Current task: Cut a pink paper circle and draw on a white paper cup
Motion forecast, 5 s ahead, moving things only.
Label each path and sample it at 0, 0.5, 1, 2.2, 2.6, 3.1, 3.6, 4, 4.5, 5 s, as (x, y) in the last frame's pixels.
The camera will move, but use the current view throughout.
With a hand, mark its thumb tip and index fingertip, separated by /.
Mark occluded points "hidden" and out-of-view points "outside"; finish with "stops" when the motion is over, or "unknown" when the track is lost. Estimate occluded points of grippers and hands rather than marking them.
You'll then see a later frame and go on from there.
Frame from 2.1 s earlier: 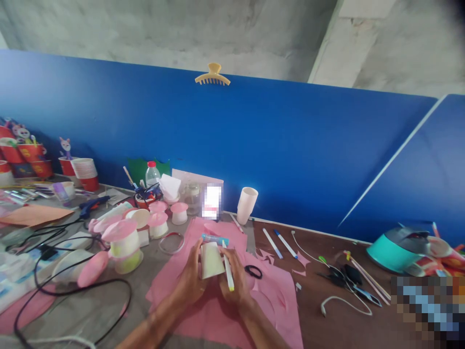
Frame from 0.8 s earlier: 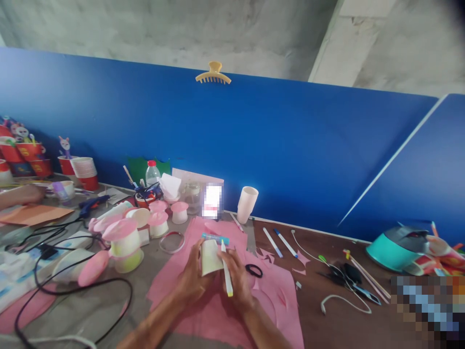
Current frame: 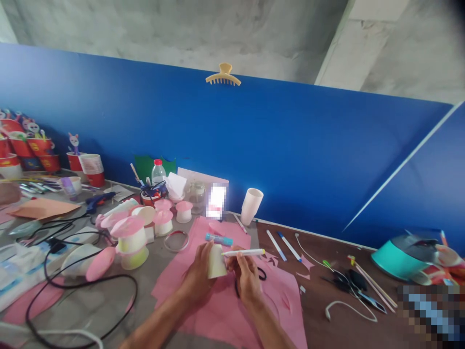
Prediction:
right hand: (239, 251)/(230, 253) (234, 255)/(229, 259) (234, 255)/(229, 258) (231, 254)/(227, 260) (231, 256)/(229, 263) (230, 255)/(228, 258) (230, 256)/(227, 261) (233, 254)/(230, 257) stops

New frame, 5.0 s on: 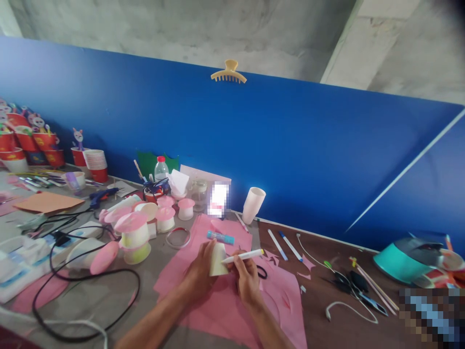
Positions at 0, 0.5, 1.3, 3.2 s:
left hand: (217, 268)/(216, 241) (216, 267)/(216, 242) (217, 267)/(216, 242) (213, 258)/(202, 235)

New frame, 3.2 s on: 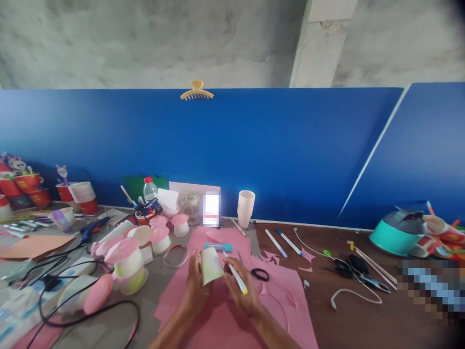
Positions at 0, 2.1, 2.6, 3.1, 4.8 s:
white paper cup with yellow coloring: (211, 266) (218, 272) stops
white marker with yellow end: hidden (229, 277) (236, 278) (241, 269) (242, 270)
left hand: (213, 271)/(200, 249) (217, 282)/(219, 264) (217, 281)/(219, 264) (223, 282)/(219, 263) (217, 277)/(215, 259)

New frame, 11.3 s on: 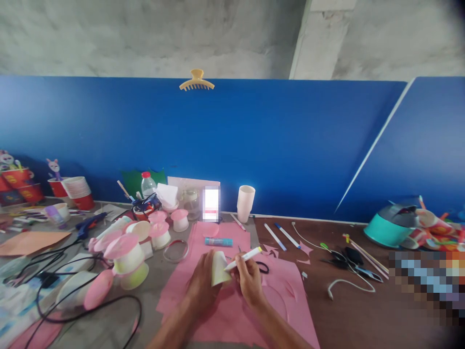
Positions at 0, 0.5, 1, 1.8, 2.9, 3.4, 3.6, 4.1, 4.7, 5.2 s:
white marker with yellow end: (243, 259) (243, 259) (249, 253) (236, 271) (236, 270) (244, 264) (243, 262) stops
left hand: (221, 276)/(217, 252) (220, 275)/(216, 253) (217, 278)/(214, 253) (215, 268)/(207, 246) (217, 268)/(212, 247) (217, 273)/(215, 252) (221, 275)/(218, 255) (224, 276)/(219, 255) (224, 277)/(217, 254) (225, 274)/(222, 261)
right hand: (234, 253)/(234, 271) (237, 252)/(235, 269) (243, 247)/(237, 261) (228, 273)/(222, 258) (233, 274)/(224, 257) (234, 261)/(231, 252) (235, 256)/(228, 253) (238, 255)/(228, 261) stops

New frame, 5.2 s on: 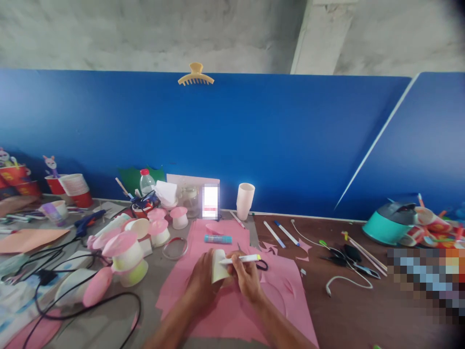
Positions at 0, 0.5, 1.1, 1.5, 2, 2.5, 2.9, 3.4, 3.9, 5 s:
left hand: (224, 271)/(221, 258) (222, 272)/(220, 256) (224, 272)/(221, 258) (224, 271)/(220, 255) (224, 271)/(221, 257) (221, 274)/(215, 250) stops

